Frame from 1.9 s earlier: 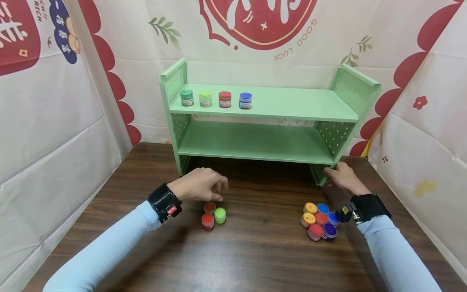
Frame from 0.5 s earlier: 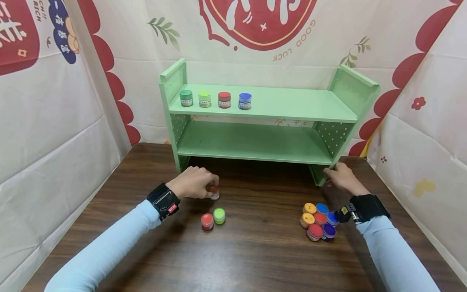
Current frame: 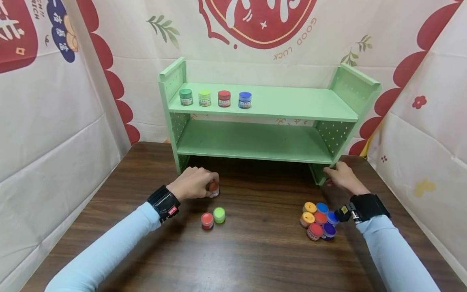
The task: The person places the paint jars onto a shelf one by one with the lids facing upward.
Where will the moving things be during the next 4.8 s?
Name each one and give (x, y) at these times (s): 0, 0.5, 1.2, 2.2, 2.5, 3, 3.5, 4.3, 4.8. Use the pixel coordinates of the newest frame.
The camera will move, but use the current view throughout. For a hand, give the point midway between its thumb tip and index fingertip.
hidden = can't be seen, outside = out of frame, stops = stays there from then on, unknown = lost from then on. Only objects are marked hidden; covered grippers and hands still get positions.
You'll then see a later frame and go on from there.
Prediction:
paint jar with brown lid: (214, 189) (214, 189) (216, 187) (249, 151) (260, 121) (264, 103) stops
left hand: (221, 189) (223, 191) (225, 184) (259, 149) (270, 121) (277, 103) (279, 102) (279, 102) (263, 136)

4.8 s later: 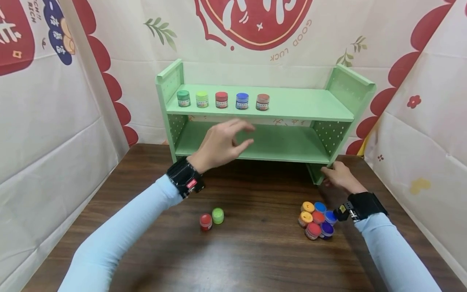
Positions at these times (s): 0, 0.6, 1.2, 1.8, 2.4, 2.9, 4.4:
paint jar with lime green lid: (217, 216) (217, 216) (219, 213) (219, 200) (218, 196) (219, 195) (239, 170)
left hand: (260, 136) (234, 198) (227, 212) (229, 198) (228, 194) (229, 194) (250, 168)

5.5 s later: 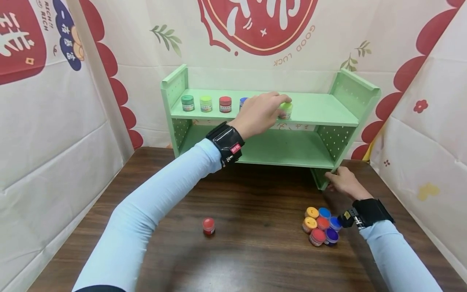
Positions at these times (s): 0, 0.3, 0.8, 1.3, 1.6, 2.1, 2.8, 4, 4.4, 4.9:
paint jar with red lid: (209, 226) (209, 226) (209, 226) (209, 226) (209, 226) (209, 226) (209, 226) (215, 204) (220, 195) (220, 194)
left hand: (296, 107) (295, 107) (295, 107) (295, 106) (284, 107) (255, 139) (224, 214) (220, 204) (226, 194) (229, 194)

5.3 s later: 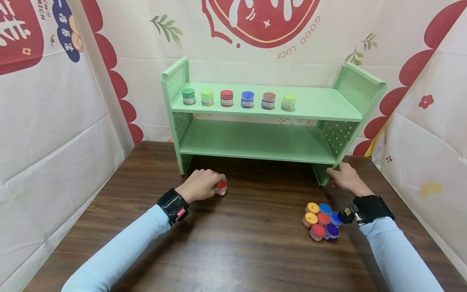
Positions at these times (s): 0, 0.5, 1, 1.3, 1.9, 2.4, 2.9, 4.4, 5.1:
paint jar with red lid: (221, 187) (223, 187) (235, 178) (255, 158) (296, 114) (310, 104) stops
left hand: (231, 187) (232, 185) (244, 177) (264, 157) (306, 112) (319, 105) (315, 103) (198, 141) (191, 150)

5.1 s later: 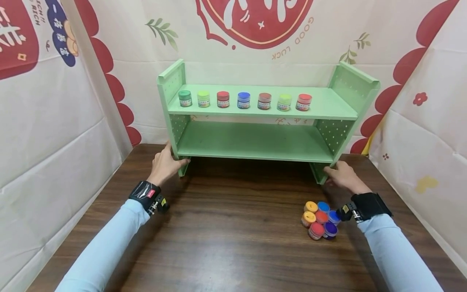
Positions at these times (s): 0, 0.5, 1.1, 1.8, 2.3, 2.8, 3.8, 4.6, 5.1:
paint jar with yellow lid: (310, 208) (310, 208) (310, 208) (310, 208) (310, 207) (307, 201) (306, 199) (309, 188) (314, 151)
left hand: (189, 151) (187, 158) stops
right hand: (331, 167) (333, 168) (334, 180) (314, 191) (315, 203) (312, 201) (312, 198) (317, 186) (321, 152)

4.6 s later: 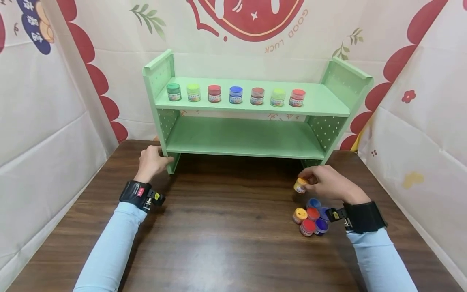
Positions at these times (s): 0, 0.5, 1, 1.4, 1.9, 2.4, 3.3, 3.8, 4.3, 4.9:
paint jar with yellow lid: (301, 185) (307, 148) (308, 141) stops
paint jar with yellow lid: (300, 216) (300, 216) (300, 216) (300, 216) (300, 216) (300, 216) (300, 216) (300, 216) (300, 216) (295, 203)
right hand: (309, 183) (313, 149) (316, 141) (315, 141) (316, 140) (315, 141) (299, 172) (308, 208) (310, 210) (303, 197)

